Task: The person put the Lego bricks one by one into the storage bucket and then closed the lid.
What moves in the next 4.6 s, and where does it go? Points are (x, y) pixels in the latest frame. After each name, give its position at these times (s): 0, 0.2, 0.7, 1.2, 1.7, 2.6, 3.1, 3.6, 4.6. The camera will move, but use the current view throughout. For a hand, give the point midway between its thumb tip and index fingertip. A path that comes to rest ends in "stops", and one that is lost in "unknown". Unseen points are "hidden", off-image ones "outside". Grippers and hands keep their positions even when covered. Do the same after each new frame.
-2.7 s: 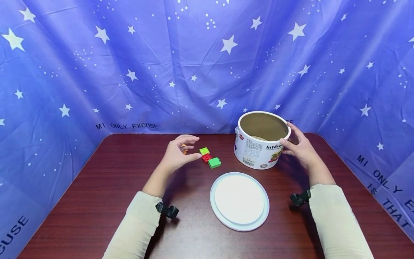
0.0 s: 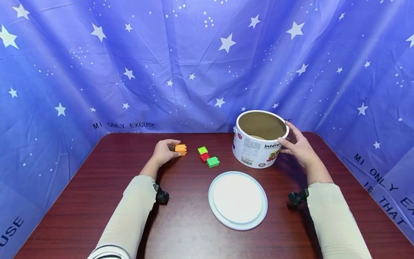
orange Lego brick: (180, 150) (181, 149) (184, 149) (190, 149) (198, 147) (216, 142) (227, 138) (236, 132) hidden
left hand: (182, 149) (183, 150) (186, 150) (192, 149) (200, 146) (219, 142) (230, 138) (239, 132) (251, 123)

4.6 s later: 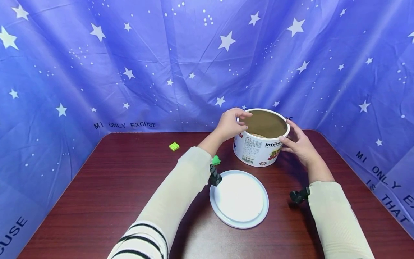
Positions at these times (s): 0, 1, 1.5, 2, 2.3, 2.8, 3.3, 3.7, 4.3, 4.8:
left hand: (252, 121) (244, 128) (236, 134) (228, 138) (222, 140) (209, 143) (197, 143) (187, 144) (178, 142) (178, 143)

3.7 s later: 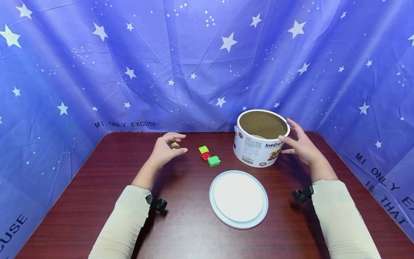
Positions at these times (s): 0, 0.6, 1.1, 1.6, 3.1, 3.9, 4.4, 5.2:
lime green Lego brick: (175, 145) (175, 145) (175, 145) (175, 145) (180, 151) (186, 149) (193, 147) (208, 141)
left hand: (188, 143) (179, 142) (178, 143) (179, 148) (184, 151) (189, 150) (196, 148) (212, 143)

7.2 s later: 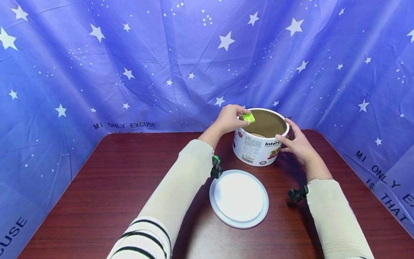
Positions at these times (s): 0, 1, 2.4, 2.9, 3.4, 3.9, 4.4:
left hand: (253, 118) (248, 122) (214, 142) (205, 145) (204, 149) (206, 152) (206, 155)

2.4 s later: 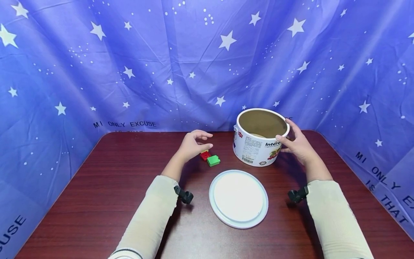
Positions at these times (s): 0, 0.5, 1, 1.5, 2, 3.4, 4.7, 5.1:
lime green Lego brick: (203, 150) (203, 150) (203, 150) (203, 149) (201, 153) (208, 151) (236, 133) (245, 125)
left hand: (215, 141) (205, 145) (204, 148) (206, 152) (207, 155) (214, 153) (243, 134) (253, 127)

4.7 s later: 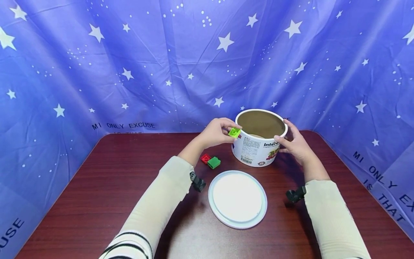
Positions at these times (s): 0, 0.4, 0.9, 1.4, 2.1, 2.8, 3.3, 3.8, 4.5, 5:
lime green Lego brick: (235, 133) (243, 126) (252, 129) hidden hidden hidden hidden hidden hidden hidden
left hand: (242, 135) (251, 127) (256, 121) (256, 119) (244, 128) (229, 134) (219, 141) (214, 147) (210, 152) (210, 159)

